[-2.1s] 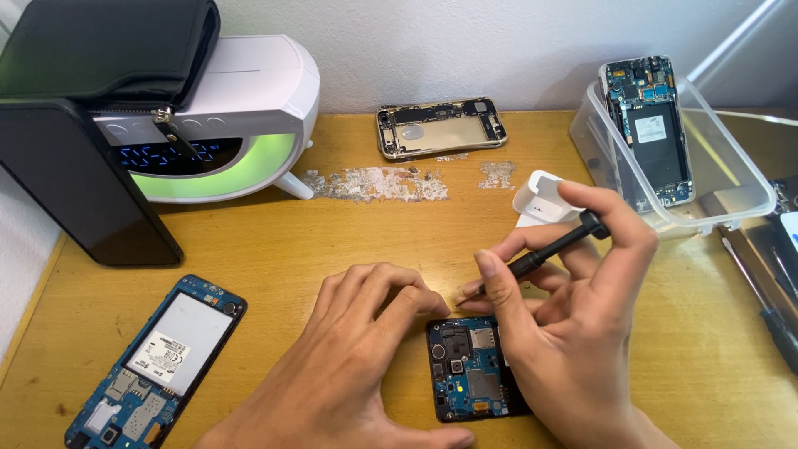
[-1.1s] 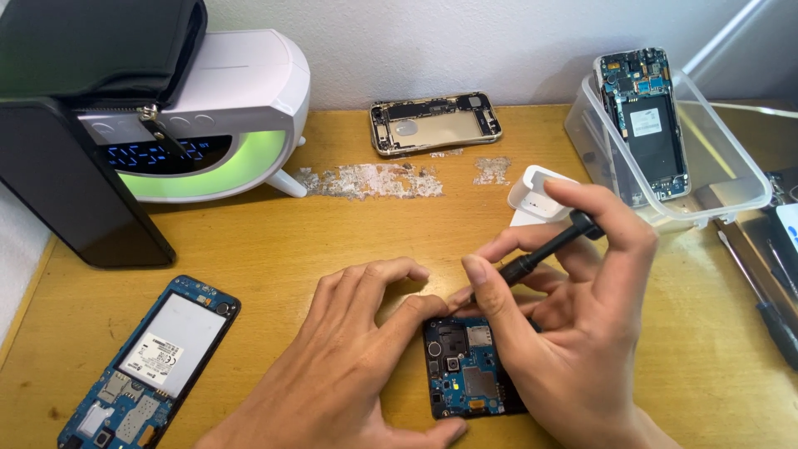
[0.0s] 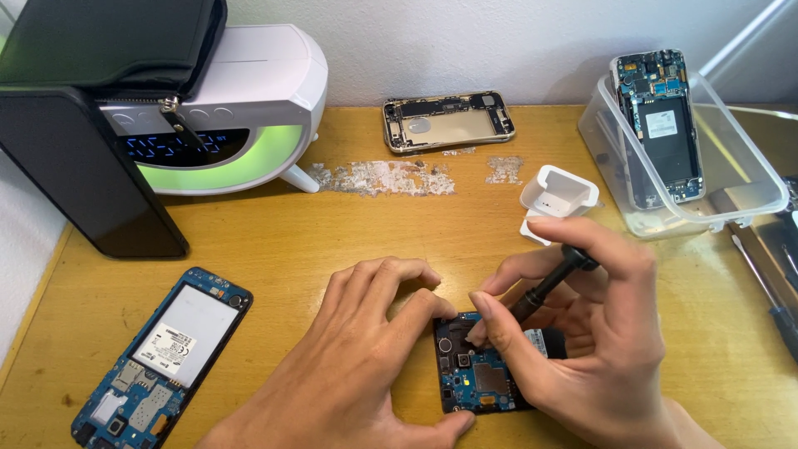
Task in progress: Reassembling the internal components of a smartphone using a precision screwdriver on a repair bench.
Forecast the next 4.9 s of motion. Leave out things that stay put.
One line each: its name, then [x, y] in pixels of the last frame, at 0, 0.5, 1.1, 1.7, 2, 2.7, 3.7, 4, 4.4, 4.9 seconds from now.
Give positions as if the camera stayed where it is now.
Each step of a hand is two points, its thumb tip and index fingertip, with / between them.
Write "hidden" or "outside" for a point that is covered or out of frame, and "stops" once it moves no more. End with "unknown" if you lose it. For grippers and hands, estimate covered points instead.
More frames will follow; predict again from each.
black precision screwdriver: [534, 298] [529, 305] [524, 318] [518, 331] [519, 330] [517, 339] [519, 330] stops
left hand: [465, 422]/[448, 314] [464, 420]/[444, 309] [464, 420]/[440, 315] [493, 393]/[456, 391] [496, 400]/[468, 392] [491, 404]/[468, 393] [472, 416]/[463, 392] [454, 417]/[433, 392] [463, 421]/[433, 350] [471, 417]/[421, 355]
right hand: [477, 307]/[544, 229] [472, 314]/[542, 239] [464, 333]/[484, 319] [486, 330]/[528, 285] [481, 323]/[533, 285] [467, 328]/[506, 293] [480, 334]/[523, 273] [477, 331]/[522, 275] [470, 331]/[510, 286] [468, 330]/[528, 282]

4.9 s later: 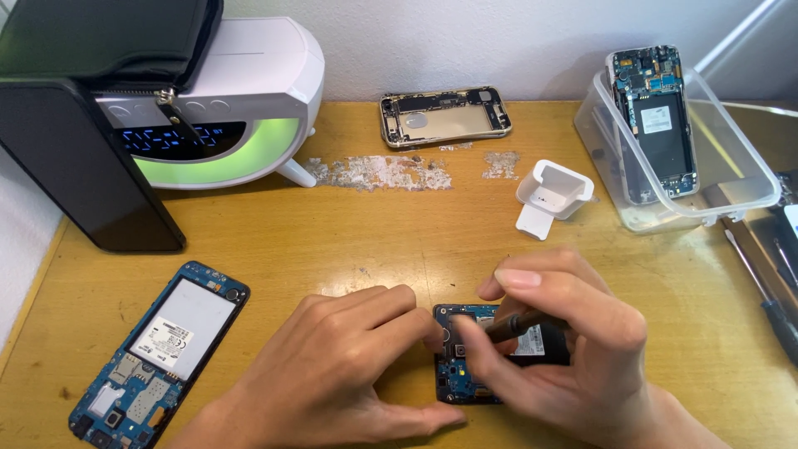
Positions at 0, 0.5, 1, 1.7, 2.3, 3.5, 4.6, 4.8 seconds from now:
black precision screwdriver: [511, 326] [518, 313] [518, 316] [517, 323] [519, 318] [528, 297] [565, 238] [569, 235]
left hand: [466, 410]/[416, 349] [465, 405]/[428, 344] [466, 408]/[428, 342] [464, 406]/[428, 341] [462, 402]/[428, 344] [461, 400]/[429, 344] [460, 406]/[469, 272] [462, 411]/[475, 271]
right hand: [463, 324]/[523, 275] [477, 314]/[523, 266] [470, 315]/[515, 267] [464, 321]/[511, 273] [468, 319]/[529, 268] [487, 308]/[541, 244] [520, 234]/[606, 173] [526, 230]/[613, 175]

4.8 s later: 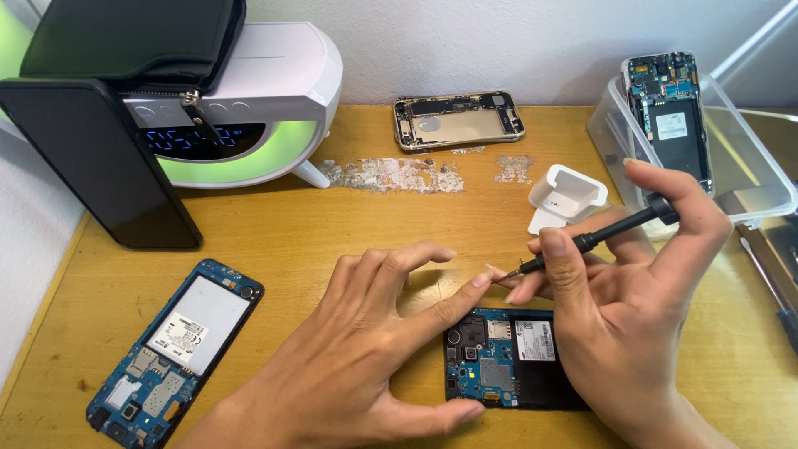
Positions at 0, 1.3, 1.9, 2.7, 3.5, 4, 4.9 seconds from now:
black precision screwdriver: [586, 241] [576, 288] [529, 335] [529, 343] hidden hidden hidden
left hand: [476, 413]/[491, 275] [468, 420]/[464, 299] [479, 424]/[465, 317] stops
right hand: [542, 235]/[632, 182] [538, 266]/[614, 222] [485, 338]/[541, 281] [480, 350]/[521, 292] [474, 355]/[492, 349] [461, 380]/[494, 368] [469, 369]/[504, 345]

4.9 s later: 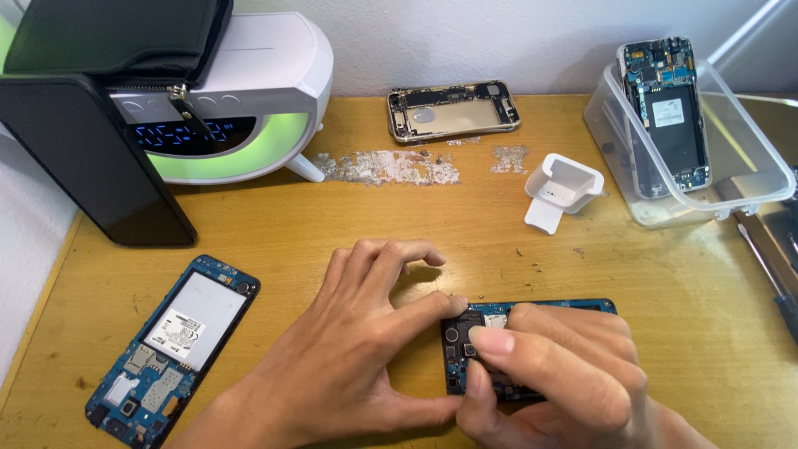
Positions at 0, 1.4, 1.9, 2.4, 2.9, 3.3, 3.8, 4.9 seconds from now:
black precision screwdriver: hidden hidden hidden hidden hidden [533, 304] [530, 277] [528, 344]
left hand: [462, 394]/[457, 311] [461, 398]/[459, 310] [464, 397]/[456, 308] [467, 402]/[457, 308] [467, 402]/[457, 306] [474, 416]/[457, 305] stops
right hand: [460, 358]/[494, 334] [456, 349]/[483, 346] [464, 361]/[483, 346] [467, 353]/[489, 337] [458, 350]/[490, 325] [491, 301]/[552, 241] [492, 284]/[533, 214] [488, 327]/[530, 312]

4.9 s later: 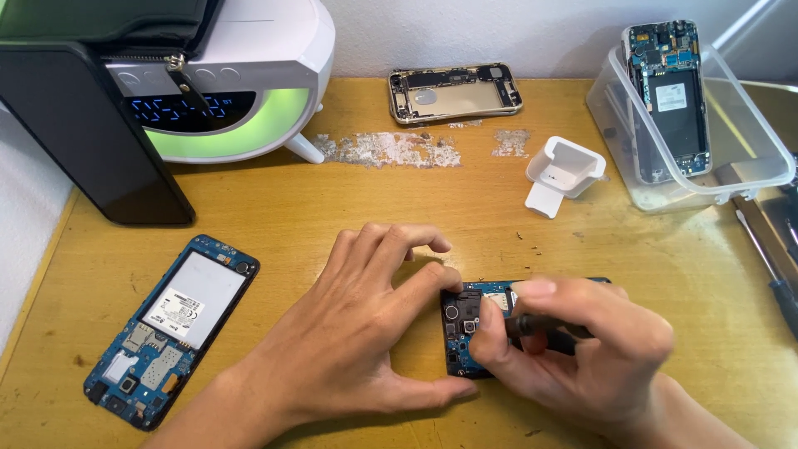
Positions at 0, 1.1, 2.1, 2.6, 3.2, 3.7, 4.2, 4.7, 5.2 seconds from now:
black precision screwdriver: [530, 324] [545, 305] [557, 307] [551, 316] [548, 309] [546, 299] [554, 292] [565, 265] [562, 259]
left hand: [473, 390]/[451, 288] [469, 389]/[448, 287] [470, 388]/[447, 287] [469, 389]/[447, 287] [470, 389]/[447, 289] [464, 365]/[443, 302] [457, 348]/[442, 313] [461, 345]/[442, 326] [430, 266]/[418, 265]
right hand: [490, 308]/[533, 293] [501, 286]/[544, 274] [517, 277]/[594, 271] [508, 287]/[576, 280] [499, 284]/[571, 272] [498, 280]/[565, 263] [508, 269]/[583, 255] [520, 249]/[592, 230] [518, 242]/[586, 225]

